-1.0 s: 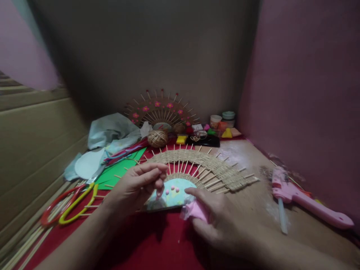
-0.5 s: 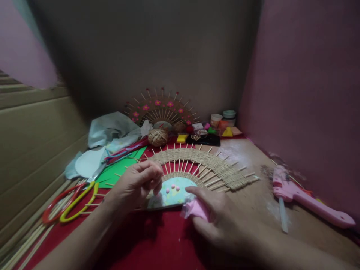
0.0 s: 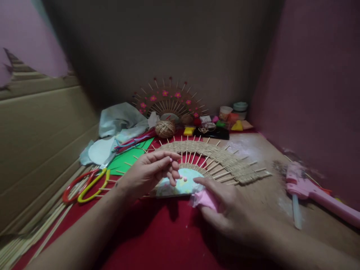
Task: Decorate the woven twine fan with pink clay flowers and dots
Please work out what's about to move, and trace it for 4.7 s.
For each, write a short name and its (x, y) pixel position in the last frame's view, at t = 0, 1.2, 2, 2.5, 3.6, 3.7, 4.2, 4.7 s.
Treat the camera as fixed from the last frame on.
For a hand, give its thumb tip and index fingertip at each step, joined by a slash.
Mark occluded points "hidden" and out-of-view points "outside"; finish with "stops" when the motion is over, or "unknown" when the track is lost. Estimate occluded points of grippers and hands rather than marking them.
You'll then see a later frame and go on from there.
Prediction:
small pink clay ball: (171, 160) (186, 179) hidden hidden hidden hidden (182, 184) (182, 184)
left hand: (174, 161)/(180, 160) (185, 177)/(181, 179) (185, 183)/(184, 183) (188, 184)/(190, 183) (198, 200)/(201, 200) (197, 199)/(198, 202) (181, 176)/(184, 177) (192, 189)/(193, 189)
right hand: (205, 205)/(192, 183) (205, 207)/(193, 184) (206, 208)/(193, 182) (205, 206)/(193, 182) (205, 211)/(189, 188) (205, 211)/(191, 193) (206, 205)/(194, 185) (206, 205)/(194, 183)

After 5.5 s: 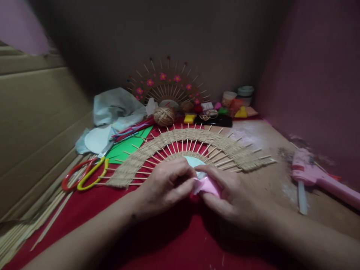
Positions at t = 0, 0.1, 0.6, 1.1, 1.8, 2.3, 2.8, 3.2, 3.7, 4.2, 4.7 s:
small pink clay ball: hidden (189, 169) (182, 158) (169, 150) hidden hidden (180, 163) (184, 164) (188, 164) hidden hidden
left hand: (196, 180)/(195, 185) (190, 170)/(187, 176) (185, 161)/(192, 153) (173, 152)/(175, 145) (175, 150)/(176, 146) (175, 152)/(169, 152) (181, 161)/(180, 163) (181, 156)/(180, 162) (187, 164)/(189, 164) (186, 165)/(193, 162) (191, 170)/(195, 171)
right hand: (206, 194)/(193, 174) (206, 194)/(194, 173) (207, 194)/(194, 172) (207, 193)/(195, 172) (206, 193)/(195, 172) (206, 193)/(195, 171) (206, 193)/(194, 170) (207, 192)/(195, 170) (209, 193)/(195, 168) (209, 192)/(196, 164) (214, 193)/(195, 170)

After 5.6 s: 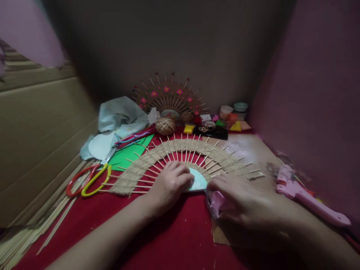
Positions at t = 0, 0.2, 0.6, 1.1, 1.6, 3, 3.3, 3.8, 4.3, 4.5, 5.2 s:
small pink clay ball: hidden hidden hidden hidden (165, 185) (122, 185) (120, 188) (125, 187) (126, 187) (127, 187) (129, 187)
left hand: (193, 181)/(194, 182) (191, 179)/(194, 176) (186, 175)/(191, 169) (170, 161)/(176, 164) (153, 145)/(158, 144) (104, 215)/(122, 189) (105, 210)/(122, 189) (105, 213)/(122, 188) (108, 212)/(123, 190) (105, 213)/(123, 189) (110, 208)/(124, 186)
right hand: (226, 209)/(213, 197) (224, 210)/(213, 198) (219, 207)/(211, 196) (221, 183)/(212, 185) (206, 183)/(199, 184) (130, 182)/(127, 188) (128, 183)/(125, 190) (125, 189)/(131, 190) (123, 194)/(129, 194) (126, 189)/(127, 190) (179, 173)/(177, 179)

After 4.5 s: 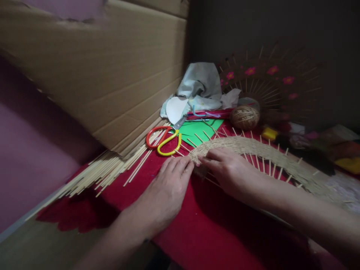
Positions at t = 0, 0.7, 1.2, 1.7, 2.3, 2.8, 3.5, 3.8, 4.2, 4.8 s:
small pink clay ball: hidden (272, 191) (253, 179) (201, 162) stops
small pink clay ball: hidden hidden hidden hidden hidden hidden hidden (266, 185) (214, 156) (200, 159)
left hand: (179, 180)/(196, 164) (181, 175)/(198, 162) (180, 178)/(196, 164) (178, 179)/(195, 164) (180, 180)/(194, 164) (180, 178)/(199, 163) (181, 175)/(199, 164) (181, 176)/(200, 159) (181, 178)/(197, 157) (181, 178)/(197, 157)
right hand: (205, 168)/(199, 167) (282, 189)/(276, 193) (255, 177)/(253, 183) (205, 160)/(202, 164) (203, 168)/(203, 171) (223, 159)/(214, 163) (275, 189)/(268, 191) (274, 189)/(269, 192) (220, 157)/(214, 158) (204, 159)/(199, 166)

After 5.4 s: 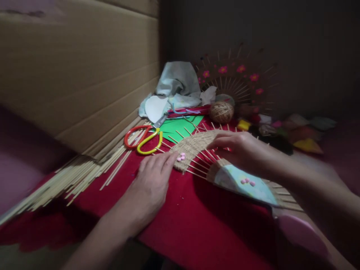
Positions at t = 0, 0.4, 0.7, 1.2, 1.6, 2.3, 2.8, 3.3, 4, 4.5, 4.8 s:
small pink clay ball: (243, 181) (246, 179) (241, 176) (176, 152) (176, 154) hidden hidden hidden hidden hidden hidden
right hand: (215, 151)/(207, 154) (249, 179)/(247, 181) (243, 175)/(242, 180) (181, 151)/(177, 154) (180, 156)/(180, 161) (201, 148)/(192, 151) (184, 157)/(179, 162) (184, 159)/(178, 161) (184, 158)/(180, 162) (188, 155)/(180, 163) (187, 155)/(178, 158)

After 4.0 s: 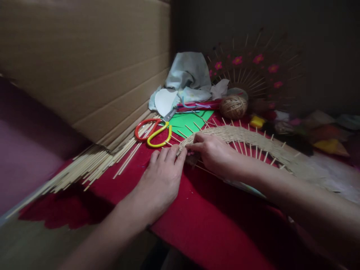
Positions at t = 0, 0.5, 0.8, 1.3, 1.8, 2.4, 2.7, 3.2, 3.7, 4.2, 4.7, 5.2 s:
small pink clay ball: hidden hidden hidden hidden hidden (207, 152) (184, 148) (185, 149) stops
right hand: (194, 152)/(189, 156) (198, 150)/(189, 157) (197, 149)/(187, 152) (206, 148)/(190, 142) (266, 177)/(263, 179) (214, 153)/(208, 154) (188, 148)/(184, 150) (187, 150)/(182, 154) (197, 149)/(193, 156) (197, 155)/(191, 158) (200, 159)/(193, 162) (200, 165)/(201, 162)

